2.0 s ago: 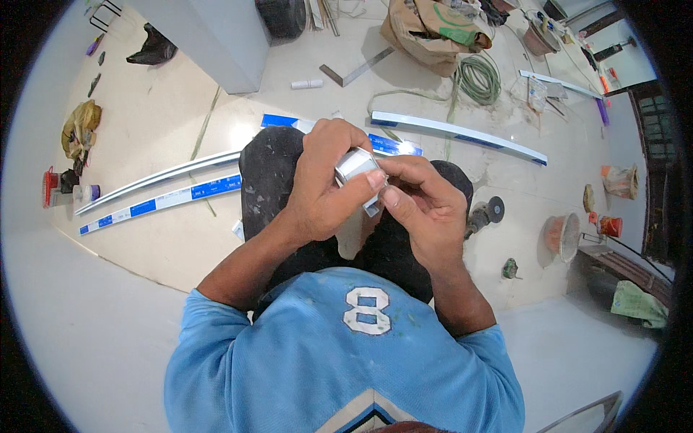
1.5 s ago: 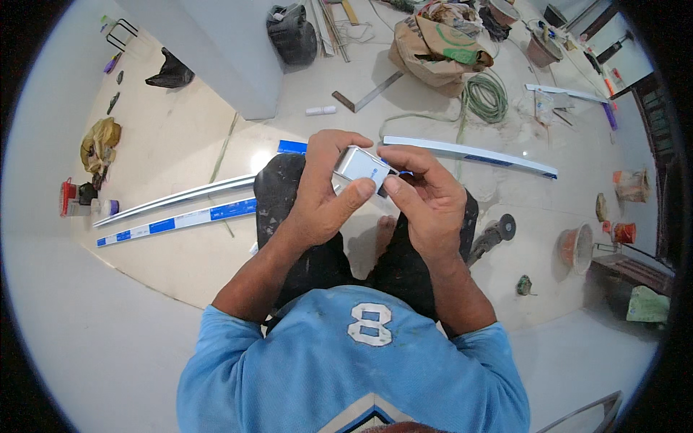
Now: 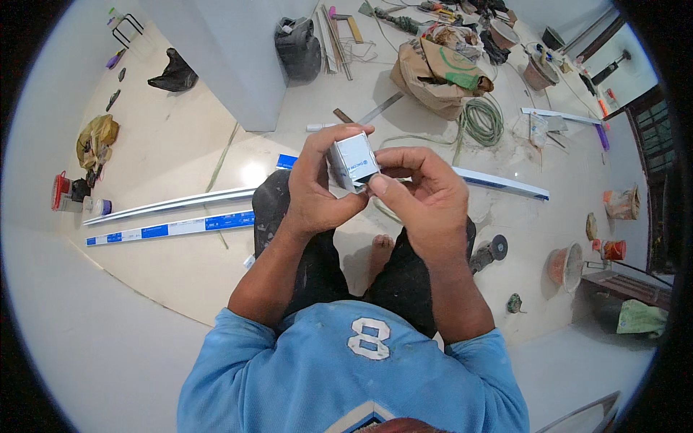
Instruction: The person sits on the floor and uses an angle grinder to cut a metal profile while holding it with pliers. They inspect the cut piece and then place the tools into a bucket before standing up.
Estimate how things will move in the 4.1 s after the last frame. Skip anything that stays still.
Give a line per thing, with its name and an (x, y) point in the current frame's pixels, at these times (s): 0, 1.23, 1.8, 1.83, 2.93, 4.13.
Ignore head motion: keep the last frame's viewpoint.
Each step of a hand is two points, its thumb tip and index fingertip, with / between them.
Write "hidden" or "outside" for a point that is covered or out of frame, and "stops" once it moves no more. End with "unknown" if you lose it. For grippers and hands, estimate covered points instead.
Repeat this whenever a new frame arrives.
aluminium profile length: (353, 162) (394, 153) (399, 165) (400, 166) (376, 153) (331, 127)
small aluminium offcut: (374, 182) hidden hidden hidden (503, 170) (450, 211)
left hand: (368, 189)/(355, 130) (399, 181)/(401, 132) (404, 192)/(410, 136) (403, 193)/(410, 138) (369, 170)/(394, 125) (341, 141)/(352, 102)
right hand: (380, 180)/(381, 157) (407, 169)/(411, 129) (415, 183)/(417, 136) (417, 183)/(419, 136) (494, 182)/(506, 168) (438, 256)/(440, 258)

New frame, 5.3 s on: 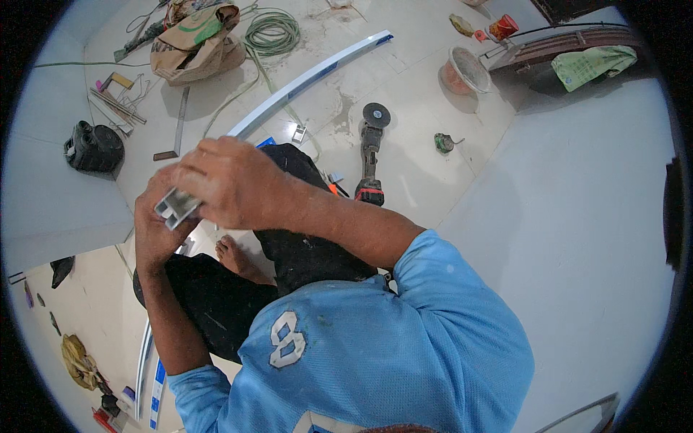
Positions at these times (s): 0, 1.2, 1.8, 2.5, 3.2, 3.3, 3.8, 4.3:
aluminium profile length: (180, 208) (188, 189) (190, 183) (190, 182) (193, 183) (194, 184) (194, 184) (188, 186)
left hand: (204, 212)/(190, 172) (221, 217)/(215, 193) (220, 212)/(212, 199) (223, 181)/(219, 177) (221, 173)/(214, 168) (221, 175)/(216, 169) (220, 180)/(216, 169) (228, 206)/(224, 193)
right hand: (200, 204)/(183, 173) (315, 142)/(319, 131) (309, 119)/(313, 116) (285, 124)/(281, 124) (284, 132)/(290, 122) (285, 133)/(290, 122) (282, 143)/(288, 125) (269, 166)/(264, 134)

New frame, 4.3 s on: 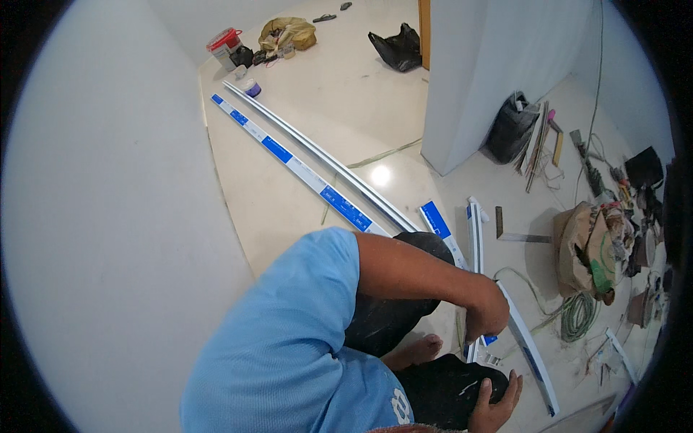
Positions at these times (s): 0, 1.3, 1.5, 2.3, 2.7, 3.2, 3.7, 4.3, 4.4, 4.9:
left hand: (465, 336)/(475, 328) (237, 238)/(241, 244) (221, 228)/(233, 250) (209, 115)/(212, 120) (217, 59)/(222, 66) (213, 45)/(213, 49) (209, 53)/(203, 57) stops
right hand: (490, 381)/(513, 370) (489, 368)/(495, 357) (457, 271)/(469, 277) (363, 54)/(370, 60) (306, 4)/(312, 6) (291, 15)/(297, 18) (230, 29)/(233, 31) (232, 55)/(237, 56) (233, 55)/(237, 57) (236, 47)/(239, 47)

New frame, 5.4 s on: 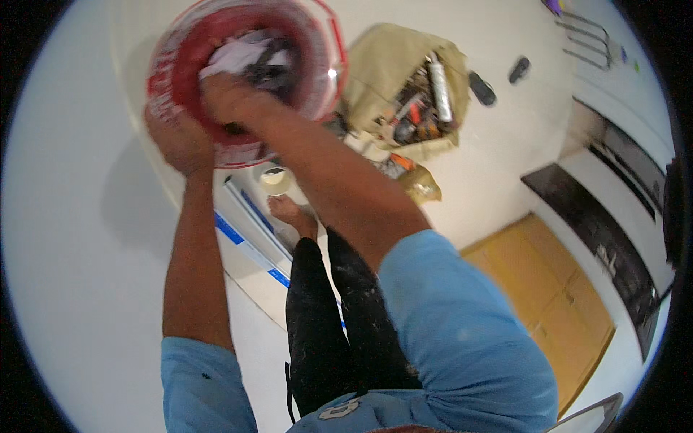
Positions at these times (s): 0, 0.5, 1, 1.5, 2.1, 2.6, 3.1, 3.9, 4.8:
grey cordless mini grinder: hidden hidden (379, 123) (389, 126) (429, 168) (333, 254) (251, 279) (143, 66) (157, 68)
pale pink plastic bag: (240, 56) (267, 67) (267, 67) (267, 67) (267, 67) (267, 67) (267, 67) (255, 57) (252, 71)
left hand: (180, 101)/(153, 100) (167, 101)/(139, 102) (133, 112)/(109, 118) (147, 101)/(119, 108) (147, 152)/(140, 142) (347, 269)/(342, 260) (269, 279)/(262, 279) (155, 72)/(131, 77) (157, 80)/(127, 83)
right hand: (210, 99)/(216, 98) (353, 146)/(351, 139) (380, 119)/(382, 123) (383, 133)/(396, 134) (432, 183)/(440, 182) (367, 229)/(360, 194) (358, 132)/(365, 119) (241, 108)/(264, 74) (309, 79)/(298, 53)

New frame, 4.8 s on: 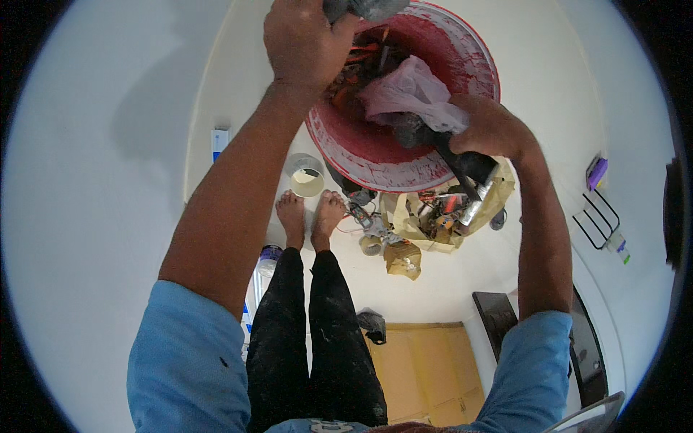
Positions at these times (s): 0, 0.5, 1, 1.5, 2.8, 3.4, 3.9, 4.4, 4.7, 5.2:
grey cordless mini grinder: (363, 9) (342, 16) hidden hidden (247, 139) outside outside outside outside (365, 55)
black patterned angle grinder: (417, 132) (417, 132) (417, 132) (333, 104) (428, 296) outside outside outside outside (401, 144)
black battery pack: hidden hidden hidden hidden (431, 368) outside outside outside outside (362, 404)
pale pink plastic bag: (409, 95) (385, 84) stops
left hand: (342, 16)/outside (348, 13)/outside (362, 8)/outside (351, 2)/outside (288, 184)/(303, 143) outside/(342, 431) outside outside outside (397, 94)/(387, 77)
right hand: (453, 149)/(448, 115) (416, 119)/(423, 78) (429, 82)/(440, 80) (342, 95)/(347, 89) (439, 376)/(429, 312) outside/(359, 426) outside outside outside (372, 404)/(365, 402)

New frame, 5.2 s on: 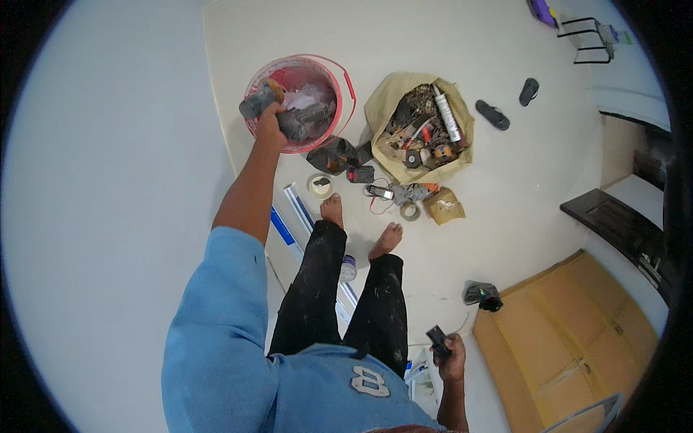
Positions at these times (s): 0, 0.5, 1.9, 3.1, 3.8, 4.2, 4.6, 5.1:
grey cordless mini grinder: (261, 103) (279, 108) outside outside outside outside outside outside
black battery pack: (440, 342) (408, 342) outside outside outside outside outside outside
left hand: (283, 104)/(281, 101) (293, 106)/(295, 103) outside outside outside (395, 420)/(401, 417) (383, 430)/(384, 428) (389, 432)/(390, 431)
right hand: (449, 338)/(445, 341) (416, 342)/(414, 342) outside outside outside outside outside outside

